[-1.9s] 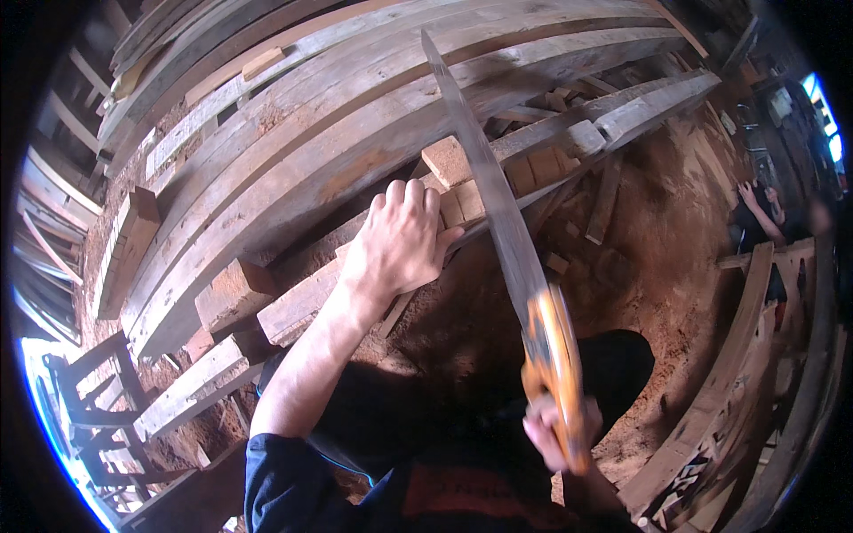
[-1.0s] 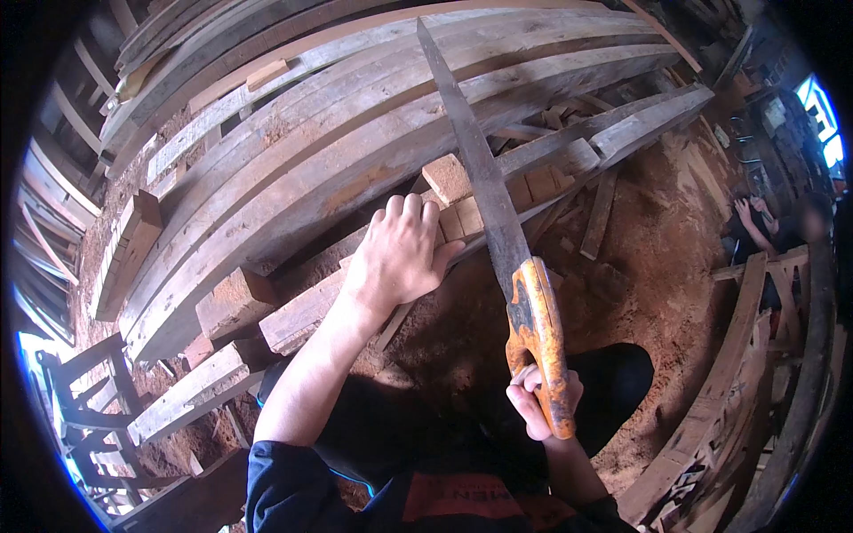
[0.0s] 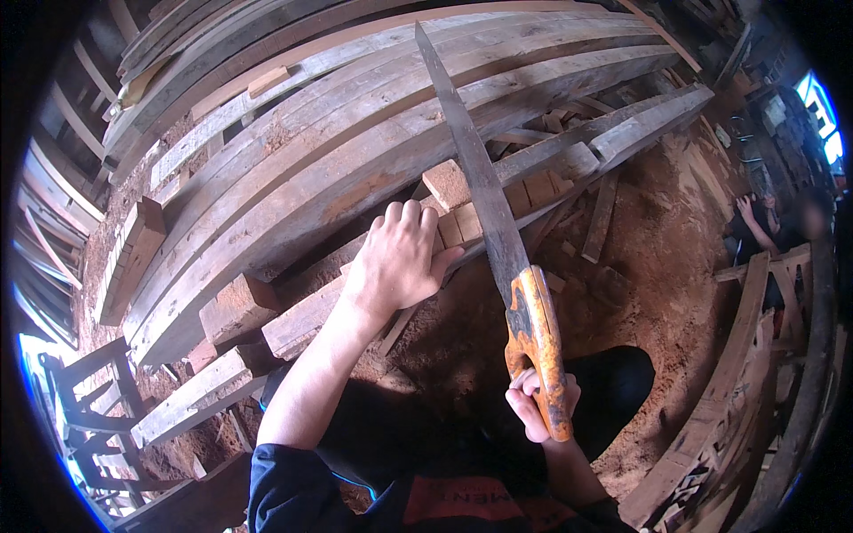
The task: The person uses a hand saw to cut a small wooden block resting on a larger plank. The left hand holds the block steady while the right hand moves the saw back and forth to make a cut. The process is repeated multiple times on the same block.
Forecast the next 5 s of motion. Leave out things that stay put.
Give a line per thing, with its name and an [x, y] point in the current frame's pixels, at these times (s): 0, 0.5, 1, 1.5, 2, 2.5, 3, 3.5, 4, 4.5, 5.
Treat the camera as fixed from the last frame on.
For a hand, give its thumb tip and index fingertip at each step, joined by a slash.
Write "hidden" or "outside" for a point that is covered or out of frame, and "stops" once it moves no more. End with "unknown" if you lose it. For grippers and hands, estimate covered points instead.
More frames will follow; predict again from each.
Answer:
hand saw with orange handle: [504, 244] [505, 245] [504, 245] [504, 245] [503, 244] [500, 245] [497, 243] [500, 231] [503, 233] [526, 312] [527, 242]
wooden beam with saw cuts: [448, 229] [449, 229] [449, 229] [448, 229] [448, 229] [449, 228] [448, 228] [448, 229] [449, 228] [448, 227] [462, 256]
left hand: [456, 250]/[421, 229] [454, 250]/[422, 229] [454, 250]/[423, 229] [455, 250]/[422, 229] [454, 251]/[421, 230] [454, 252]/[423, 229] [454, 252]/[422, 229] [455, 249]/[420, 231] [464, 255]/[422, 230] [460, 249]/[422, 223] [474, 274]/[436, 232]
right hand: [511, 393]/[526, 392] [511, 393]/[527, 390] [510, 393]/[524, 391] [504, 391]/[521, 385] [508, 392]/[523, 391] [508, 391]/[521, 392] [506, 390]/[519, 391] [516, 397]/[529, 384] [520, 394]/[528, 384] [542, 445]/[552, 434] [510, 403]/[527, 397]

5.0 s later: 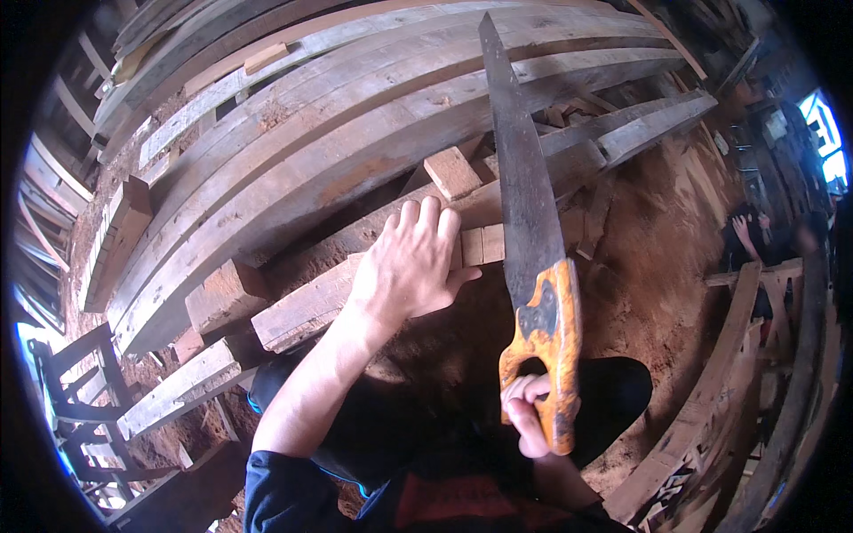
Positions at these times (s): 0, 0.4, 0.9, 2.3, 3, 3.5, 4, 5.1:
hand saw with orange handle: [532, 237] [515, 206] [509, 203] [508, 202] [523, 233] [524, 219] stops
wooden beam with saw cuts: [464, 248] [462, 223] [456, 216] [455, 217] [465, 230] [462, 217] stops
left hand: [475, 268]/[438, 222] [475, 247]/[436, 218] [470, 242]/[428, 210] [475, 244]/[429, 207] [482, 254]/[441, 218] [477, 240]/[439, 211] [475, 240]/[438, 208] [452, 249]/[434, 213]
right hand: [509, 401]/[527, 395] [519, 369]/[531, 361] [511, 359]/[525, 358] [511, 359]/[525, 357] [506, 400]/[529, 397] [528, 382]/[540, 374] [533, 371]/[537, 371] [527, 368]/[534, 377]

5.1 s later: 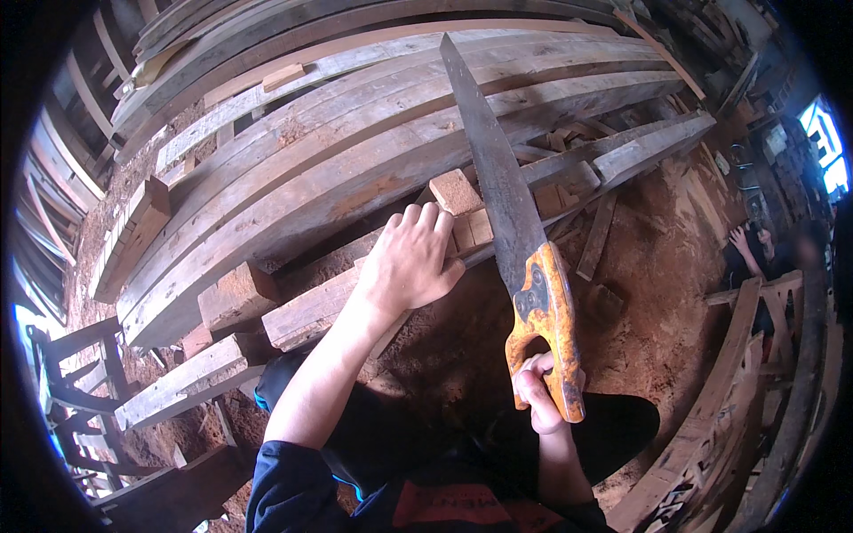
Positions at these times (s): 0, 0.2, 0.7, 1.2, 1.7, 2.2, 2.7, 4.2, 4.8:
hand saw with orange handle: [517, 229] [516, 230] [516, 232] [501, 238] [499, 236] [505, 240] [503, 237] [514, 268] [507, 254]
left hand: [453, 262]/[438, 228] [453, 262]/[438, 229] [472, 268]/[437, 227] [460, 269]/[426, 231] [461, 266]/[420, 234] [466, 264]/[427, 234] [465, 263]/[433, 228] [457, 253]/[429, 230] [458, 249]/[425, 226]
right hand: [522, 375]/[528, 384] [521, 376]/[528, 384] [517, 376]/[525, 380] [497, 387]/[507, 387] [500, 383]/[510, 386] [500, 386]/[513, 388] [503, 387]/[515, 383] [522, 406]/[527, 402] [517, 406]/[521, 397]

